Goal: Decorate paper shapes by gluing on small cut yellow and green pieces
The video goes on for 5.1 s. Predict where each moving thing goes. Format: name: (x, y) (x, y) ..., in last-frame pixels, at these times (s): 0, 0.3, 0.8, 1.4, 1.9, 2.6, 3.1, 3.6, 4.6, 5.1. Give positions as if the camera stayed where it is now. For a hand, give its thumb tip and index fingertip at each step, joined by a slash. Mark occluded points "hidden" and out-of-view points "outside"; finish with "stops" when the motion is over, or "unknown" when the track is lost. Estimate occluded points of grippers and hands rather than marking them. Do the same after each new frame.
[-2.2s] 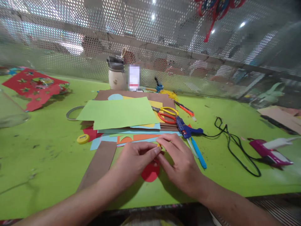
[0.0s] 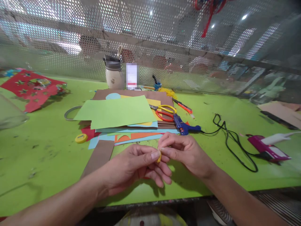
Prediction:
small yellow paper piece: (159, 158) (159, 156) (157, 147) (155, 146) (157, 148) (155, 145) (155, 148) (156, 147) (153, 146) (153, 145)
left hand: (162, 154)/(170, 165) (163, 152)/(167, 164) (160, 146)/(162, 156) (157, 144)/(163, 152) (159, 145)/(165, 156) (156, 144)/(162, 155) (157, 146)/(166, 156) (155, 145)/(165, 153) (160, 145)/(161, 156) (160, 145)/(162, 157)
right hand: (162, 152)/(161, 155) (160, 150)/(159, 153) (156, 158)/(151, 139) (157, 155)/(150, 142) (158, 153)/(150, 143) (162, 150)/(155, 152) (168, 152)/(157, 151) (166, 154)/(156, 152) (155, 150)/(151, 141) (154, 150)/(151, 143)

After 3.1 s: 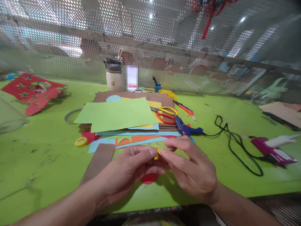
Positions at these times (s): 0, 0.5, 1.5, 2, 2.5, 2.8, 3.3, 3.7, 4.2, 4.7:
small yellow paper piece: (157, 153) (158, 152) (155, 150) (154, 149) (149, 146) (148, 145) (153, 151) (159, 154) (159, 154) (161, 157)
left hand: (159, 150)/(169, 161) (157, 149)/(167, 158) (162, 149)/(164, 160) (163, 149)/(165, 161) (159, 144)/(162, 151) (158, 143)/(162, 150) (165, 153)/(164, 169) (156, 148)/(170, 160) (161, 150)/(171, 165) (162, 153)/(171, 169)
right hand: (171, 157)/(160, 156) (169, 158)/(158, 157) (157, 154)/(153, 144) (156, 154)/(153, 147) (152, 160)/(152, 144) (151, 163)/(151, 145) (158, 151)/(157, 155) (159, 147)/(162, 152) (159, 146)/(162, 153) (161, 149)/(164, 153)

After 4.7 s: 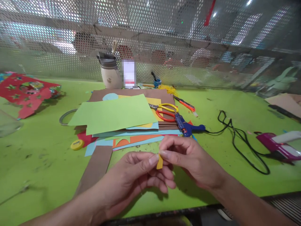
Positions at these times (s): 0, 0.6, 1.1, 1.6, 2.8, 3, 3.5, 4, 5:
small yellow paper piece: (160, 163) (161, 167) (162, 162) (163, 157) (156, 153) (156, 154) (156, 155) (156, 155) (161, 164)
left hand: (162, 158)/(172, 176) (165, 164)/(173, 177) (165, 163)/(171, 174) (165, 163)/(170, 176) (163, 157)/(167, 163) (164, 158)/(166, 161) (164, 161)/(166, 165) (164, 161)/(165, 164) (163, 161)/(170, 175)
right hand: (160, 154)/(163, 159) (164, 162)/(166, 164) (172, 162)/(157, 160) (172, 162)/(160, 158) (159, 161)/(152, 150) (160, 161)/(152, 150) (159, 162)/(151, 151) (159, 162)/(151, 152) (166, 161)/(164, 165)

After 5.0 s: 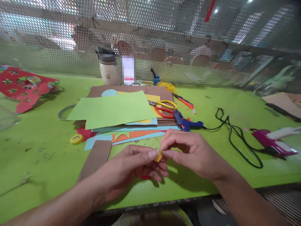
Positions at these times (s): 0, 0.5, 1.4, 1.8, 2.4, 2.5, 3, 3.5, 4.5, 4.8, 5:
small yellow paper piece: (159, 156) (157, 148) (161, 160) (161, 161) (162, 158) (162, 157) (160, 153) (158, 154) hidden hidden hidden
left hand: (160, 154)/(167, 166) (164, 151)/(159, 154) (164, 166)/(159, 169) (165, 166)/(160, 170) (162, 158)/(160, 169) (162, 159)/(160, 169) (163, 156)/(159, 166) (155, 147)/(159, 157) (176, 198)/(168, 197) (182, 199)/(171, 199) (167, 162)/(158, 167)
right hand: (163, 154)/(162, 158) (160, 146)/(161, 148) (161, 171)/(153, 159) (162, 170)/(160, 163) (161, 163)/(160, 159) (160, 163)/(160, 158) (163, 151)/(163, 156) (161, 151)/(165, 158) (168, 186)/(175, 201) (170, 189)/(178, 203) (164, 132)/(163, 133)

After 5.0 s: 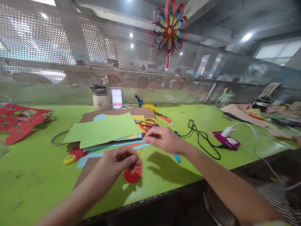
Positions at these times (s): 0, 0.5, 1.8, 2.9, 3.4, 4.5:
small yellow paper piece: hidden (121, 137) (119, 139) (124, 127) (128, 130) (126, 132)
scissors with red and yellow handles: (145, 123) hidden (162, 112) (144, 142) (148, 137) (146, 140)
left hand: (143, 155)/(139, 162) (124, 136)/(123, 142) (122, 139)/(121, 144) (126, 128)/(126, 133) (129, 131)/(129, 135) (128, 132)/(127, 138)

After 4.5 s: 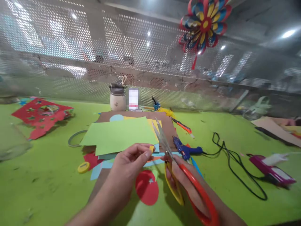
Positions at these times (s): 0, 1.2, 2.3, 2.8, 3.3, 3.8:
scissors with red and yellow handles: (172, 159) hidden (165, 171) stops

